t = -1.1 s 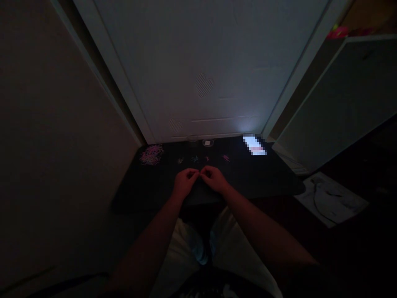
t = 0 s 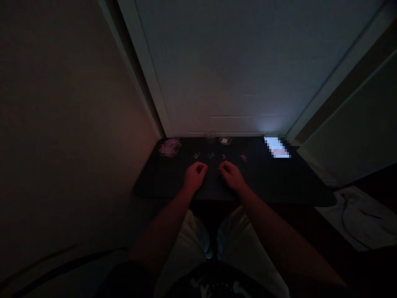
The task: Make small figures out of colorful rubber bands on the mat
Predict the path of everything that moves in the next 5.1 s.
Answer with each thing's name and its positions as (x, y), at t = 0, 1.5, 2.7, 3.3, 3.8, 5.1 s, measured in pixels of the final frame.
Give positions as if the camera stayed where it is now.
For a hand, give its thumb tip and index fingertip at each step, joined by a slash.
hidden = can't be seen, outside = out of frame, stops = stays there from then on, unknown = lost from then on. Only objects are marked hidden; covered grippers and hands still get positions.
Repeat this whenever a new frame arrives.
pink rubber band: (213, 168) (216, 169) (216, 168) (216, 169) (216, 169) (245, 157)
left hand: (205, 166)/(206, 167) (214, 171)/(214, 170) stops
right hand: (219, 168)/(220, 171) (219, 168)/(219, 170) (219, 169)/(218, 169) (219, 169)/(218, 171) (221, 167)/(220, 169) (246, 158)/(247, 161)

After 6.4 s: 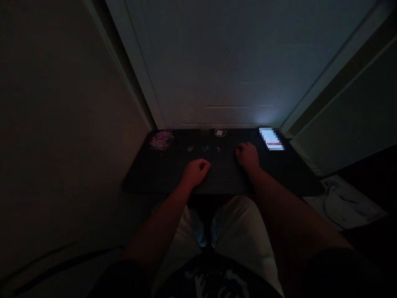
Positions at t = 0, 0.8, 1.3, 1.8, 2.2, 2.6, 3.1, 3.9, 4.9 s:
pink rubber band: hidden hidden hidden hidden (170, 158) (173, 158) (211, 161) stops
left hand: (209, 165)/(210, 167) (195, 165)/(195, 164) (172, 161)/(167, 155) (170, 162)/(170, 158) (169, 162)/(168, 158) (171, 159)/(171, 157) (208, 162)/(209, 161) (208, 164)/(209, 160) (211, 166)/(211, 165)
right hand: (237, 149)/(236, 148) (247, 150)/(245, 144) (246, 149)/(246, 147) (249, 151)/(246, 150) (248, 152)/(245, 151) (239, 154)/(237, 153) (215, 163)/(213, 161) stops

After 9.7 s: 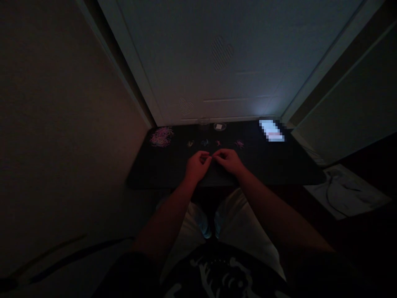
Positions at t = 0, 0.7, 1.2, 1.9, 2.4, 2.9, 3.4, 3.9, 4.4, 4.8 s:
pink rubber band: (212, 156) (211, 156) (212, 156) (212, 156) (240, 142) hidden hidden hidden hidden hidden
left hand: (211, 158)/(209, 155) (210, 158)/(211, 157) (210, 159)/(210, 159) (209, 157)/(209, 158) (210, 158)/(210, 159) (210, 159)/(210, 160) (181, 162)/(178, 157) (152, 151)/(150, 146) (153, 145)/(152, 143) (152, 144)/(153, 145)
right hand: (214, 157)/(212, 158) (214, 157)/(213, 158) (215, 157)/(214, 158) (215, 157)/(214, 158) (240, 142)/(241, 143) (252, 140)/(248, 140) (233, 162)/(238, 170) stops

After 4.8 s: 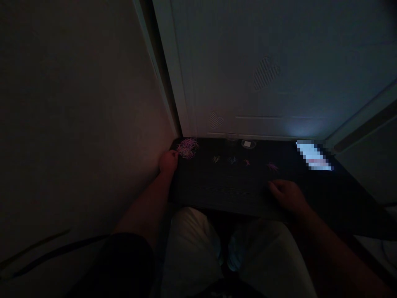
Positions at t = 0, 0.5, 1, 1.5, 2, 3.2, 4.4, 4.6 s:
blue-green rubber band: hidden hidden hidden hidden (177, 153) (242, 177) (243, 180) (243, 181)
left hand: (177, 153)/(177, 154) (175, 153)/(176, 154) (175, 153)/(176, 153) (177, 155)/(177, 155) (175, 153)/(176, 154) (238, 178)/(237, 181) (242, 185)/(240, 186) (242, 185)/(240, 186)
right hand: (267, 183)/(272, 194) (268, 183)/(273, 194) (267, 183)/(272, 193) (267, 183)/(273, 194) (267, 183)/(272, 193) (244, 180)/(243, 175) (246, 182)/(242, 181) (247, 180)/(243, 180)

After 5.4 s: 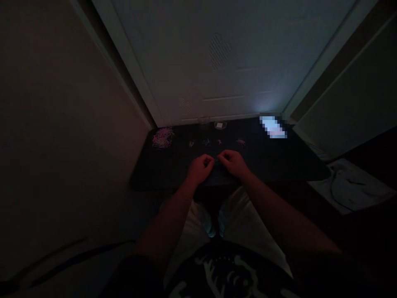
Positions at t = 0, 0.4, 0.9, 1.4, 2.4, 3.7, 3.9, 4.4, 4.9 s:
right hand: (217, 156)/(220, 161) (217, 157)/(220, 161) (217, 157)/(217, 161) (217, 158)/(216, 160) (218, 158)/(217, 161) (217, 160)/(217, 159) (218, 160)/(217, 161) (224, 152)/(225, 154) (217, 161)/(218, 162)

